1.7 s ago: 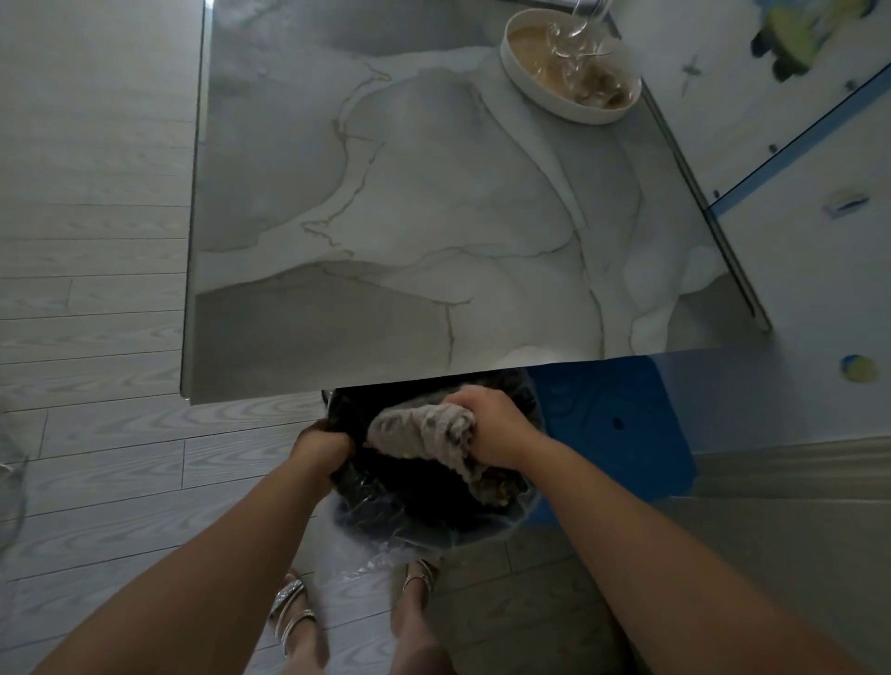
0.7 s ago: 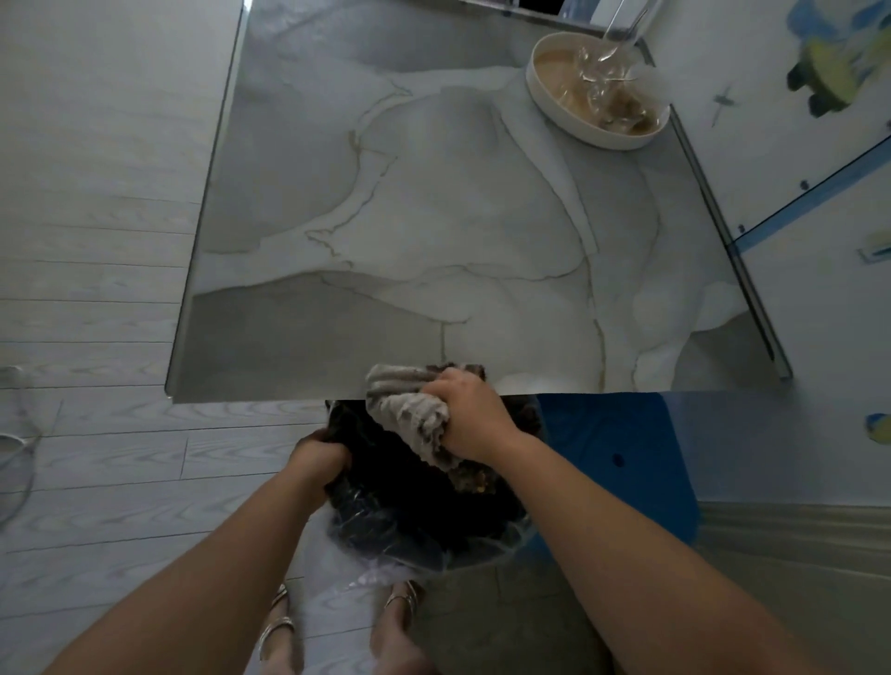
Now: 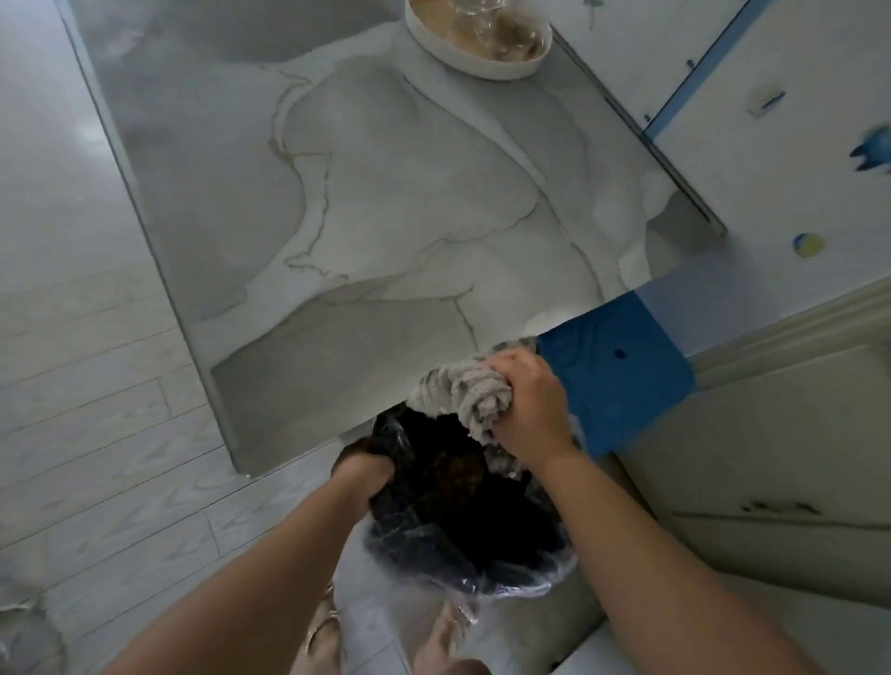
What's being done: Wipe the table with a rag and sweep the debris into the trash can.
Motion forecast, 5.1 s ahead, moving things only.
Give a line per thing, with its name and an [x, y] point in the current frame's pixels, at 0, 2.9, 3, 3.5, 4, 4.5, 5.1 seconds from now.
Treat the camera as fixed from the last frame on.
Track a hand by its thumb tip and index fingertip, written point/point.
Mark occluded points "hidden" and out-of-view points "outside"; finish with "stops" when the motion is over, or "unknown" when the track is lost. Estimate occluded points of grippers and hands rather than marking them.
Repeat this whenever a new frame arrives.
gray ribbed rag: [471, 399] [487, 507] [487, 500] [487, 500] [489, 499] [485, 503] [489, 496]
black trash can with plastic liner: [466, 501] [439, 514] stops
left hand: [386, 470]/[392, 460] [479, 503]/[490, 489] [480, 503]/[491, 495] [468, 494]/[468, 482] [463, 480]/[467, 485] [473, 493]/[468, 488] [485, 511]/[480, 462]
right hand: [478, 385]/[473, 376] [487, 511]/[490, 496] [518, 494]/[547, 522] [510, 492]/[497, 477] [508, 496]/[499, 482] [503, 490]/[490, 487] [508, 484]/[492, 478]

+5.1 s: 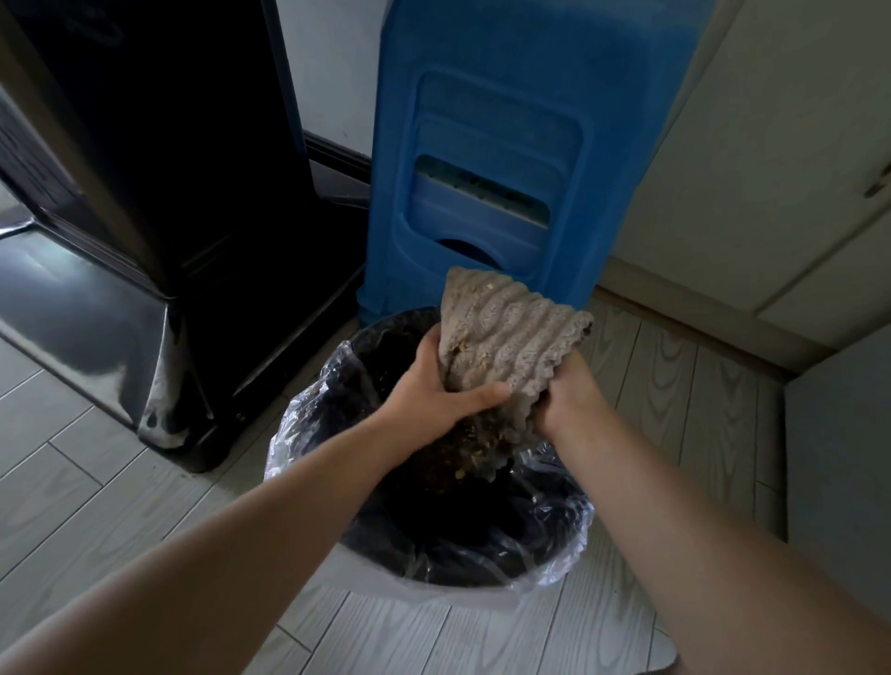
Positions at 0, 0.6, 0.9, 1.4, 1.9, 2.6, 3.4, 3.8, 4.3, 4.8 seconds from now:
gray ribbed rag: [501, 359] [487, 369] [484, 370] [491, 376] [489, 381] [472, 382] [484, 357] [494, 351] [476, 341] [475, 339]
left hand: [510, 378]/[450, 320] [477, 354]/[453, 332] [465, 356]/[456, 328] [441, 368]/[444, 366] [467, 369]/[453, 366] [444, 356]/[438, 358] [438, 383]/[452, 379] [451, 388]/[453, 391] [453, 361]/[435, 368] [436, 362]/[417, 330]
right hand: [522, 311]/[488, 326] [474, 348]/[484, 332] [471, 355]/[477, 335] [483, 354]/[495, 342] [483, 361]/[488, 344] [472, 362]/[484, 332] [481, 342]/[494, 327] [492, 335]/[507, 319] [470, 338]/[483, 317] [476, 330]/[491, 307]

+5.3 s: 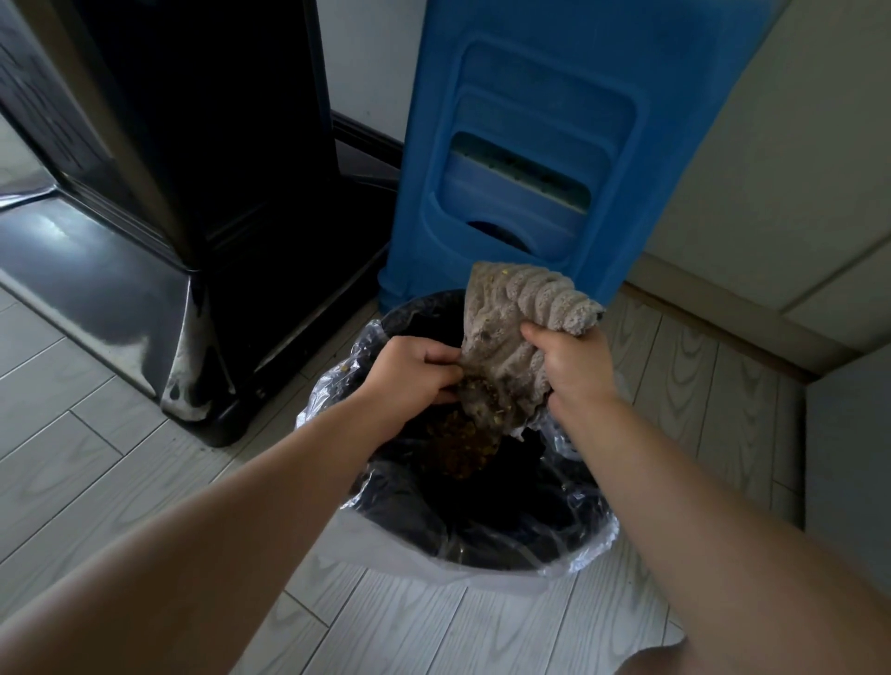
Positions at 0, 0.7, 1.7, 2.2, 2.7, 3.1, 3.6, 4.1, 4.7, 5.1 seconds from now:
gray ribbed rag: [511, 338] [512, 330] [526, 319] [502, 312] [516, 322] [515, 342] [498, 378] [504, 368] stops
left hand: [460, 374]/[477, 362] [483, 366]/[480, 354] [482, 381]/[481, 382] [503, 374]/[482, 361] [464, 342]/[453, 329] [467, 350]/[470, 332] [483, 318]/[471, 319] [525, 346]/[488, 288] [438, 352]/[440, 361] [477, 292]/[470, 306]
right hand: [521, 323]/[536, 300] [505, 323]/[508, 319] [538, 307]/[553, 296] [507, 313]/[515, 296] [524, 310]/[537, 293] [520, 322]/[532, 302] [492, 355]/[497, 313] [478, 321]/[497, 302] [568, 255]/[544, 267] [567, 286]/[529, 272]

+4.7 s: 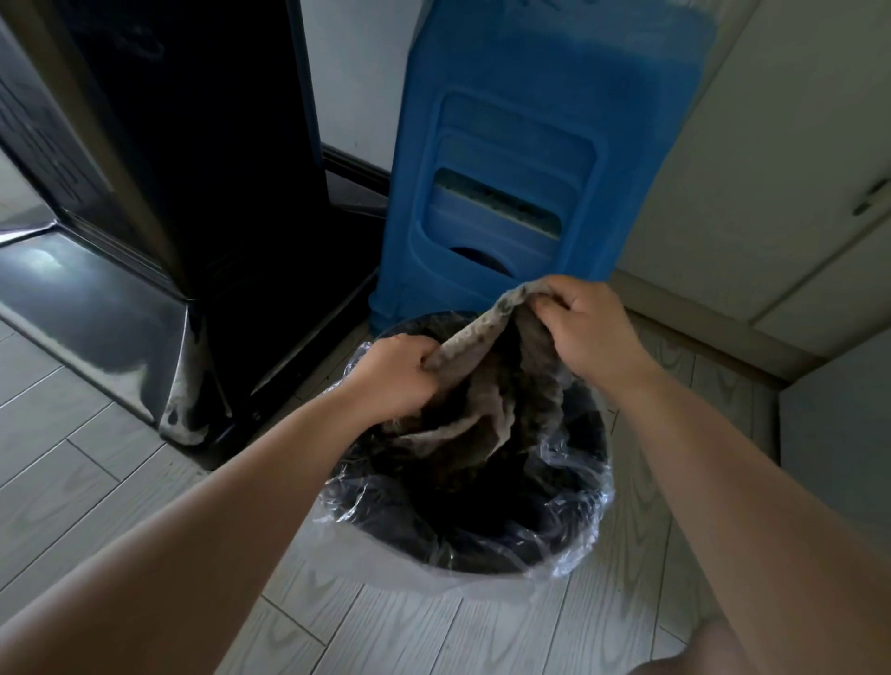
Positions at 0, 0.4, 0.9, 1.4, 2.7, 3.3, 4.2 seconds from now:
gray ribbed rag: [490, 379] [492, 379] [492, 361] [497, 338] [493, 374] [507, 351] [700, 81]
left hand: [427, 368]/[428, 376] [460, 313]/[454, 326] [447, 306]/[443, 305] [444, 293]/[447, 295] [385, 334]/[396, 326] [403, 353]/[425, 301] outside
right hand: [542, 276]/[521, 288] [542, 305]/[507, 292] [544, 281]/[518, 279] [548, 273]/[539, 276] [589, 342]/[570, 327] [598, 299]/[575, 293] outside/[777, 40]

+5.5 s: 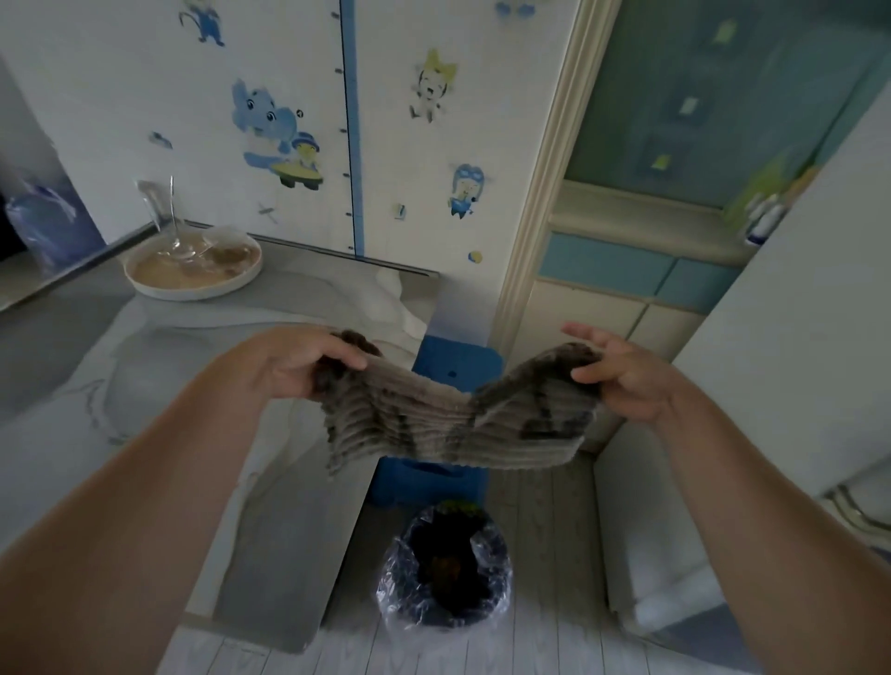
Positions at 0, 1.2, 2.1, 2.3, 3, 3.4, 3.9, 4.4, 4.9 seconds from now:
gray ribbed rag: [457, 415] [476, 373] [466, 359] [462, 363] [310, 305] [281, 301] [324, 303] [384, 302] [402, 291]
left hand: [370, 376]/[380, 367] [362, 335]/[355, 338] [436, 293]/[460, 317] [431, 298]/[459, 317] [247, 287]/[255, 288] [219, 253]/[234, 253] [284, 278]/[288, 272] [355, 274]/[353, 280] [373, 272]/[368, 262]
right hand: [562, 386]/[553, 332] [585, 340]/[585, 334] [472, 319]/[463, 315] [448, 351]/[454, 313] [320, 269]/[310, 240] [300, 254]/[297, 239] [339, 298]/[359, 280] [398, 290]/[407, 288] [420, 282]/[430, 277]

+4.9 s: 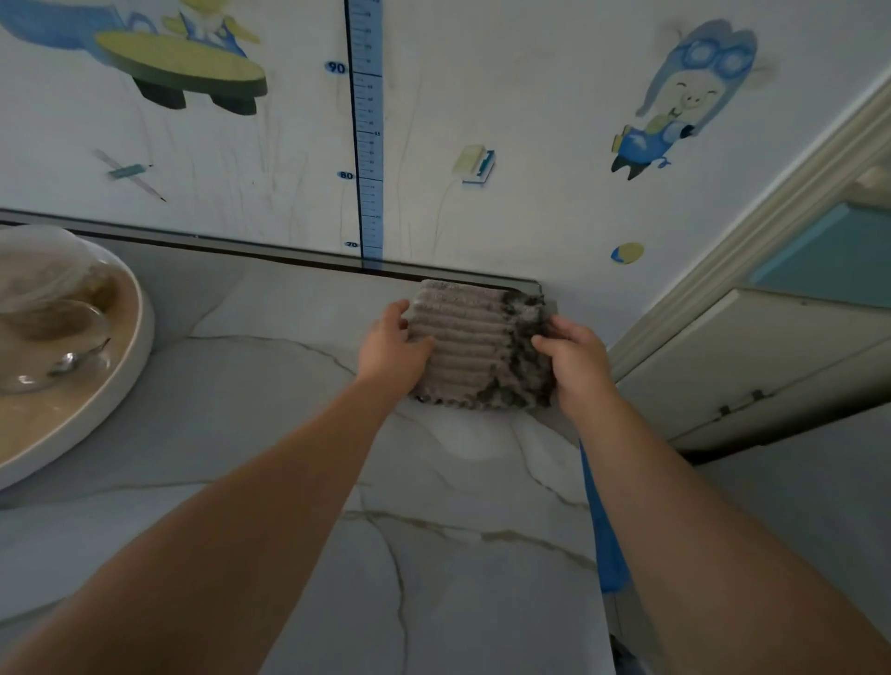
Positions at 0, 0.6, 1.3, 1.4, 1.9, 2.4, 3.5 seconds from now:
round white-rimmed tray with glassware and spoons: [42, 355] [42, 355] [42, 355] [42, 355] [42, 355] [42, 355] [15, 317]
left hand: [429, 333]/[406, 299] [436, 360]/[416, 318] outside/[263, 612] outside outside outside outside
right hand: [531, 342]/[542, 319] [546, 362]/[563, 331] [474, 620]/[477, 562] outside/[422, 620] outside outside [20, 474]/outside

